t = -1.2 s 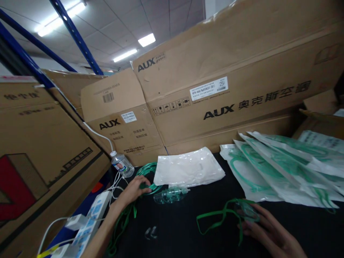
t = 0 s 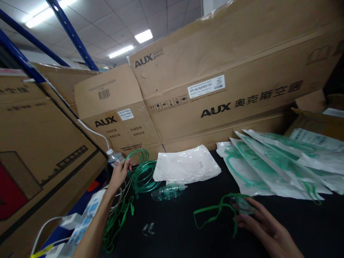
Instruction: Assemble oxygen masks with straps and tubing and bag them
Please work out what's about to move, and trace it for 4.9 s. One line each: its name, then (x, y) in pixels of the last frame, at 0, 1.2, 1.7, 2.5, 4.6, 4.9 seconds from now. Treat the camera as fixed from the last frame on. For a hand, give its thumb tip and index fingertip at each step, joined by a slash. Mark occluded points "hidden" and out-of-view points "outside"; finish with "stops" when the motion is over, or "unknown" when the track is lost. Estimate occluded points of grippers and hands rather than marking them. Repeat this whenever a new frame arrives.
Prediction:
clear oxygen mask with green strap: (241, 205) (242, 205) (242, 205) (243, 205) outside (253, 254)
coil of green tubing: (137, 162) (124, 150) (113, 139) (122, 148) (216, 217) (211, 217)
left hand: (131, 159)/(131, 167) (111, 140)/(115, 145) (98, 133)/(105, 135) (109, 137)/(114, 144) (189, 229)/(194, 231) (197, 234)/(203, 230)
right hand: (245, 211)/(240, 199) (244, 211)/(240, 198) (244, 212)/(240, 198) (244, 213)/(240, 198) outside (246, 249)/(237, 228)

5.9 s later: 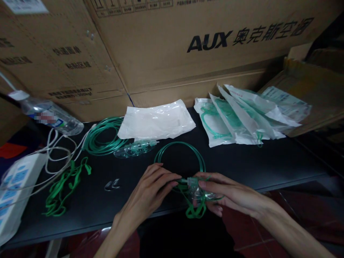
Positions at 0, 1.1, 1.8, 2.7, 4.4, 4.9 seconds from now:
clear oxygen mask with green strap: (202, 192) (198, 186) (198, 183) (194, 180) (218, 223) (225, 213)
coil of green tubing: (180, 166) (180, 165) (176, 169) (174, 172) (185, 223) (190, 208)
left hand: (175, 184)/(182, 179) (179, 185)/(182, 182) (181, 182)/(184, 179) (171, 208)/(173, 183) unknown
right hand: (198, 182)/(192, 187) (185, 185)/(187, 193) (185, 182)/(187, 192) (199, 182)/(181, 185) (218, 215)/(211, 226) (219, 210)/(208, 202)

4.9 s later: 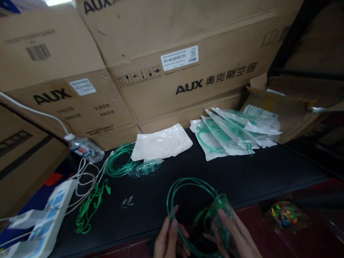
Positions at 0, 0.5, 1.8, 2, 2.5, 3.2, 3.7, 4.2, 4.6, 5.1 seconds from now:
clear oxygen mask with green strap: (224, 218) hidden (268, 213) (263, 219) (286, 238) (264, 245) (227, 242) (237, 227) (244, 232) (251, 217)
coil of green tubing: (193, 217) hidden (238, 226) (233, 230) (256, 251) (238, 257) (196, 246) (208, 241) (216, 238) (223, 227)
white and clear packaging pouch: (162, 143) (162, 143) (181, 185) (182, 186) (185, 181) (186, 182) (191, 177) (184, 175) (185, 177) (187, 175)
left hand: (175, 218)/(176, 204) (132, 151)/(130, 151) (182, 233)/(183, 236) (174, 229)/(184, 210) (180, 217)/(188, 214) (179, 214)/(187, 210) (183, 208)/(188, 202) (182, 198)/(186, 190) (185, 201)/(189, 193) (186, 202)/(190, 193)

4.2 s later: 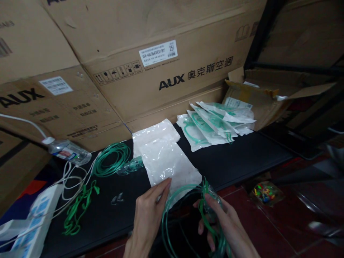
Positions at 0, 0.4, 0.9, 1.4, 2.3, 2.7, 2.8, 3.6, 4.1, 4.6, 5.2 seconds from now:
clear oxygen mask with green strap: (214, 206) (218, 209) (223, 196) (213, 206) (223, 209) (229, 202) (226, 202) (195, 195) (194, 191) (194, 190) (191, 187)
coil of green tubing: (189, 222) (196, 218) (201, 208) (191, 216) (210, 220) (224, 231) (226, 229) (200, 217) (199, 216) (202, 211) (198, 208)
white and clear packaging pouch: (169, 167) (170, 169) (172, 167) (171, 170) (171, 170) (170, 157) (171, 156) (173, 164) (172, 161) (173, 163) (156, 175)
left hand: (168, 188)/(172, 180) (170, 190)/(174, 183) (170, 191)/(175, 183) (163, 189)/(172, 184) (202, 208)/(207, 234) (182, 198)/(183, 181) (177, 192)/(180, 179) (177, 183)/(180, 181) (181, 192)/(185, 192) (179, 190)/(182, 192) (181, 188)/(185, 178)
right hand: (203, 190)/(198, 202) (210, 188)/(205, 204) (218, 175)/(215, 192) (202, 198)/(198, 195) (214, 201)/(204, 191) (220, 187)/(213, 183) (217, 188)/(210, 184) (185, 186)/(189, 174) (185, 187)/(190, 172) (193, 186)/(189, 184) (192, 182)/(188, 174)

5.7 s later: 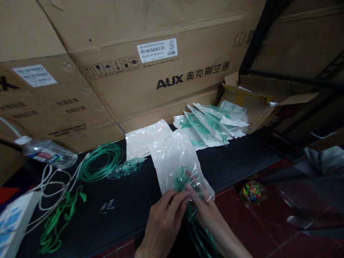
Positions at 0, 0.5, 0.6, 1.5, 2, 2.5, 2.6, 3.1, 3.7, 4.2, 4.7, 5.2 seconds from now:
clear oxygen mask with green strap: (189, 184) (181, 182) (181, 180) (180, 176) (184, 179) (183, 178) (184, 177) (181, 177) (181, 176) (184, 177) (179, 179) (185, 184)
coil of green tubing: (196, 213) (188, 205) (188, 203) (187, 199) (188, 192) (186, 192) (186, 191) (181, 185) (182, 182) (184, 174) (183, 177) (185, 177)
white and clear packaging pouch: (179, 168) (176, 172) (176, 170) (178, 165) (176, 168) (175, 168) (175, 168) (176, 169) (177, 168) (179, 169) (179, 170) (182, 176)
left hand: (185, 201)/(190, 194) (186, 192)/(189, 193) (185, 190)/(188, 192) (186, 185)/(190, 185) (187, 191)/(191, 191) (189, 187)/(190, 188) (192, 188)/(193, 189) (192, 189)/(193, 190) (189, 192)/(194, 190) (190, 192)/(196, 190) (169, 203)/(171, 192) (178, 212)/(184, 209)
right hand: (188, 187)/(187, 174) (194, 186)/(184, 183) (195, 188)/(185, 186) (195, 216)/(190, 204) (213, 197)/(202, 192) (208, 200)/(206, 190) (205, 201)/(202, 192) (201, 204)/(199, 187) (201, 208)/(195, 202) (199, 196)/(198, 193) (198, 202)/(195, 203) (190, 204)/(192, 198)

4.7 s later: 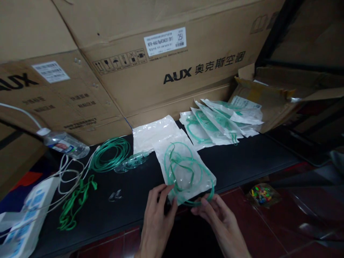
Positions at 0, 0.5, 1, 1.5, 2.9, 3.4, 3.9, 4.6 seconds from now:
clear oxygen mask with green strap: (184, 176) (190, 180) (193, 184) (190, 178) hidden (234, 114) (249, 107) (249, 107)
coil of green tubing: (188, 173) (190, 174) (188, 174) (185, 171) hidden (228, 108) (244, 105) (244, 105)
white and clear packaging pouch: (184, 166) (186, 172) (188, 173) (186, 171) hidden (228, 111) (246, 104) (246, 104)
left hand: (172, 198)/(175, 188) (181, 207)/(187, 205) (183, 203)/(187, 199) (197, 212)/(204, 210) unknown
right hand: (202, 200)/(199, 200) (194, 201)/(196, 195) (207, 206)/(200, 200) (193, 203)/(192, 203) unknown

